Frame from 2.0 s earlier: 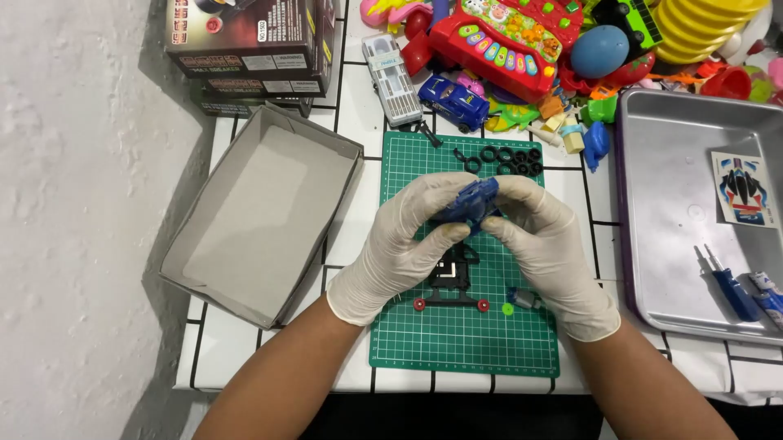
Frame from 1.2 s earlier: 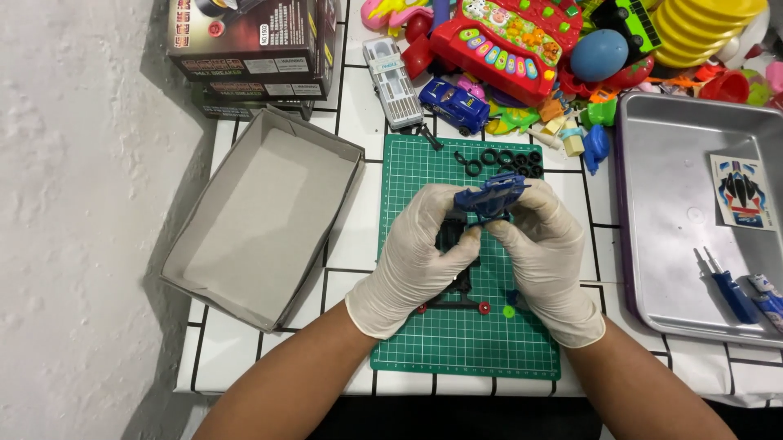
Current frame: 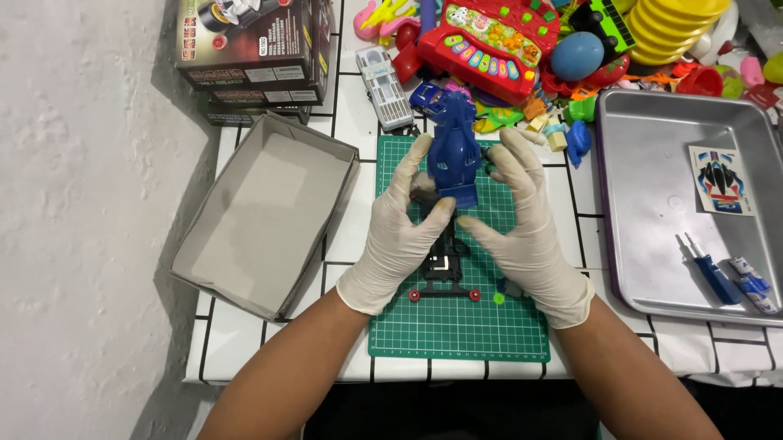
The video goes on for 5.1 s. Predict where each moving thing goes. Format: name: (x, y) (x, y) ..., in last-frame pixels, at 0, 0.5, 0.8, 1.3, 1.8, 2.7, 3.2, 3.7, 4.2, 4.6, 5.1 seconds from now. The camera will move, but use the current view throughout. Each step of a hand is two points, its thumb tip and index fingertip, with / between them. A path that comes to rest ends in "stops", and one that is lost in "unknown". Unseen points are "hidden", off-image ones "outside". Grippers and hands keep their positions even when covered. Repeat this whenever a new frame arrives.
blue toy car body shell: (454, 154) (467, 176) (479, 166) (483, 182) (471, 220) (468, 205) (454, 204) (449, 203) (441, 202) (441, 202) (433, 187)
black toy car chassis with red rollers: (443, 247) (443, 247) (443, 247) (442, 243) (440, 224) (441, 214) (429, 207) (424, 203) (420, 202) (418, 204) (419, 196)
left hand: (454, 198)/(424, 138) (472, 219)/(448, 151) (447, 201)/(454, 152) (433, 224)/(427, 189) (432, 203)/(425, 174) (434, 184)/(433, 169) (424, 179)/(428, 163) (424, 180)/(427, 163) (420, 177)/(426, 163) (415, 173)/(428, 156) (409, 166)/(417, 148)
right hand: (455, 214)/(499, 143) (456, 218)/(465, 161) (462, 214)/(480, 152) (477, 230)/(479, 164) (491, 270)/(459, 215) (484, 250)/(464, 194) (470, 244)/(449, 203) (464, 239)/(443, 201) (453, 237)/(437, 200) (458, 233)/(437, 200) (448, 238)/(443, 191)

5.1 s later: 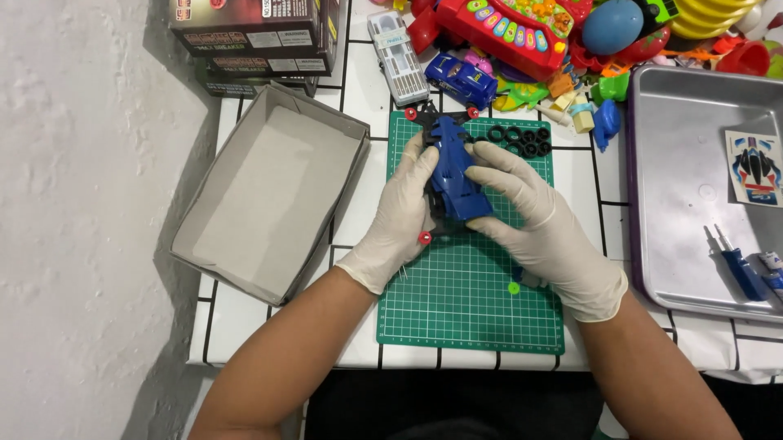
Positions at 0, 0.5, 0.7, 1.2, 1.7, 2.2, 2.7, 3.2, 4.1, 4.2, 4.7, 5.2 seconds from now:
blue toy car body shell: (455, 169) (457, 170) (457, 168) (451, 168) (453, 167) (465, 164) (463, 164) (475, 175) (521, 182) (514, 186) (497, 183) (497, 183)
black toy car chassis with red rollers: (438, 177) (436, 179) (434, 177) (432, 178) (434, 178) (445, 174) (443, 171) (438, 175) (421, 156) (425, 158) (436, 168) (441, 175)
left hand: (429, 145)/(436, 125) (424, 146)/(419, 134) (414, 140)/(455, 141) (420, 147)/(437, 130) (439, 151)/(441, 126) (463, 168)/(448, 120) (458, 168)/(430, 119) (424, 145)/(434, 124) (404, 136)/(420, 116) (407, 140)/(422, 119) (422, 149)/(439, 129) (430, 152)/(457, 155)
right hand: (468, 224)/(467, 173) (474, 208)/(469, 179) (471, 208)/(470, 177) (463, 208)/(464, 178) (462, 210)/(465, 179) (467, 210)/(471, 176) (490, 214)/(490, 170) (475, 208)/(471, 183) (551, 171)/(548, 146) (543, 177)/(538, 152) (558, 189)/(551, 170) (525, 283)/(520, 271)

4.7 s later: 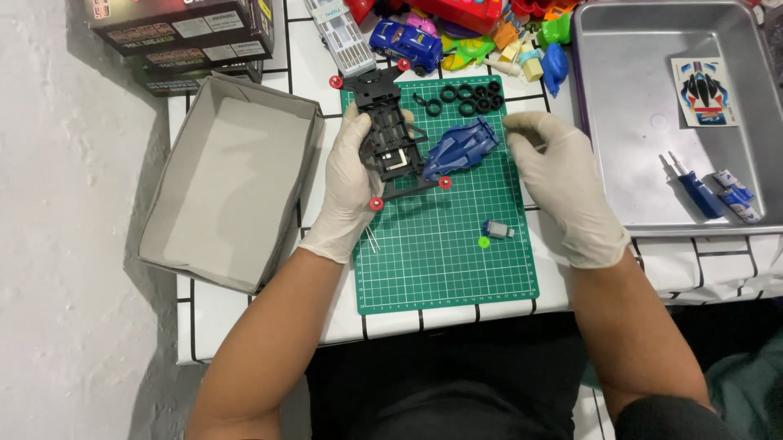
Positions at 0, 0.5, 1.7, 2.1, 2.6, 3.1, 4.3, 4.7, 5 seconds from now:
black toy car chassis with red rollers: (388, 133) (394, 139) (405, 145) (411, 147) (403, 141) (403, 142) (397, 137) stops
small silver and blue motor: (497, 230) (495, 227) (451, 128) (431, 143) (411, 168) (409, 171) (397, 170) (398, 165) (401, 162)
left hand: (370, 115)/(385, 93) (379, 118)/(406, 116) (381, 121)/(425, 127) (390, 123)/(422, 123) (385, 119)/(423, 125) (385, 122)/(422, 124) (379, 116)/(417, 129) (375, 114)/(416, 114) (373, 112)/(417, 114)
right hand: (511, 137)/(503, 120) (491, 233)/(486, 223) (464, 134)/(441, 118) (436, 151)/(427, 123) (414, 175)/(408, 151) (414, 174)/(406, 152) (402, 173)/(395, 156) (407, 171)/(402, 142) (426, 143)/(434, 112)

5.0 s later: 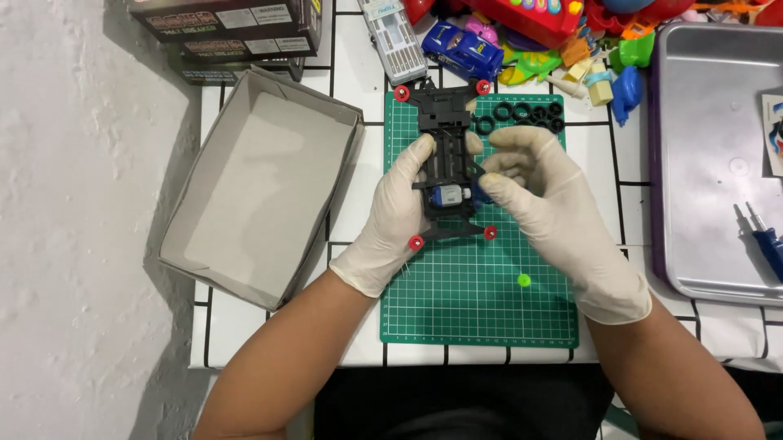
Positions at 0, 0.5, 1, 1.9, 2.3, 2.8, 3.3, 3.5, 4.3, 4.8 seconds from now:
black toy car chassis with red rollers: (448, 163) (477, 152) (470, 144) (445, 140) (447, 145) (450, 148) (487, 196) (497, 204) (481, 198) (460, 177)
small silver and blue motor: (449, 194) (477, 187) (473, 181) (451, 171) (452, 176) (451, 178) (485, 224) (495, 238) (474, 227) (455, 209)
blue-handled screwdriver: (770, 249) (770, 249) (770, 249) (770, 249) (770, 249) (770, 249) (770, 249) (770, 249) (770, 249) (761, 211)
left hand: (425, 137)/(474, 144) (470, 162)/(483, 120) (485, 182)/(479, 123) (461, 177)/(451, 122) (463, 180)/(451, 119) (455, 183)/(446, 122) (498, 230)/(504, 161) (507, 248)/(517, 178) (481, 202)/(503, 170) (438, 149)/(476, 162)
right hand: (483, 181)/(493, 142) (481, 185)/(483, 132) (488, 174)/(498, 126) (531, 159)/(523, 158) (531, 155)/(537, 161) (546, 156)/(537, 152) (506, 181)/(522, 148) (504, 182)/(516, 144) (654, 186)/(661, 162) (781, 242)/(777, 220)

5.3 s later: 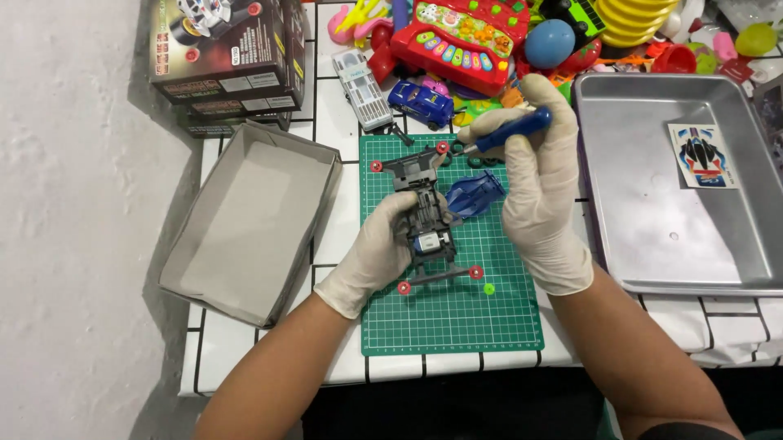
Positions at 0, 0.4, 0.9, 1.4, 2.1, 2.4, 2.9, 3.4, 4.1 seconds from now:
black toy car chassis with red rollers: (423, 214) (434, 220) (438, 223) (439, 221) (439, 223) (439, 223) (440, 224) (458, 246) (463, 251)
small silver and blue motor: (427, 242) (438, 248) (443, 250) (444, 249) (444, 250) (444, 251) (445, 252) (458, 272) (461, 278)
blue-handled screwdriver: (509, 131) (518, 138) (509, 135) (500, 136) (503, 137) (505, 139) (499, 140) (492, 156) (491, 159)
left hand: (412, 195)/(446, 198) (426, 197)/(470, 213) (431, 195)/(462, 210) (431, 194)/(463, 213) (430, 195)/(461, 209) (431, 197)/(460, 208) (432, 196)/(462, 210) (461, 215)/(484, 213) (459, 219)/(478, 197)
right hand: (516, 139)/(528, 85) (505, 144)/(578, 84) (505, 151)/(543, 97) (500, 150)/(528, 99) (515, 145)/(530, 101) (516, 146)/(531, 102) (506, 146)/(520, 107) (503, 162)/(525, 127) (500, 165)/(513, 133)

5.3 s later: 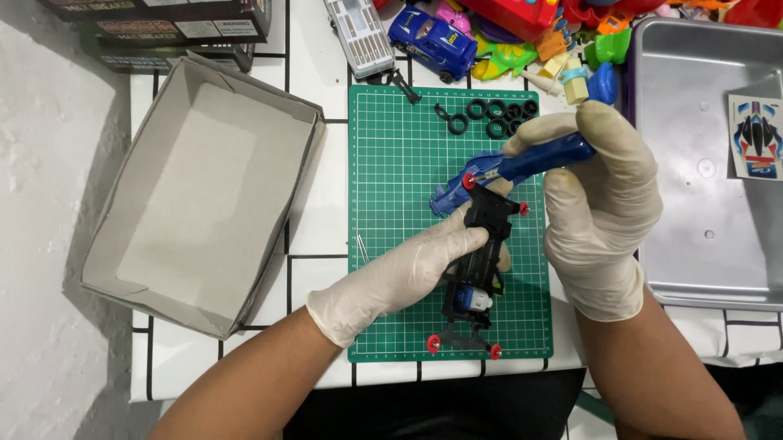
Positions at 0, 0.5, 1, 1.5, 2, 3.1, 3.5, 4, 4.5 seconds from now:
black toy car chassis with red rollers: (478, 263) (478, 263) (410, 185) (366, 165) (370, 166) (370, 167) (372, 168) (390, 171) (391, 174)
small silver and blue motor: (473, 298) (475, 299) (417, 221) (380, 197) (384, 200) (384, 199) (386, 200) (408, 204) (407, 208)
blue-handled screwdriver: (541, 159) (541, 166) (597, 167) (523, 208) (515, 207) (503, 205) (503, 209) (467, 254) (453, 265)
left hand: (484, 230)/(507, 190) (484, 229)/(507, 187) (387, 148)/(407, 96) (334, 137)/(344, 81) (338, 137)/(349, 82) (338, 137)/(348, 83) (342, 139)/(352, 83) (358, 142)/(362, 95) (365, 147)/(377, 101)
right hand: (555, 174)/(590, 116) (546, 184)/(577, 114) (609, 184)/(655, 116) (531, 223)/(568, 165) (520, 220)/(549, 164) (513, 225)/(538, 162) (507, 223)/(530, 161) (485, 270)/(507, 224) (469, 273)/(491, 238)

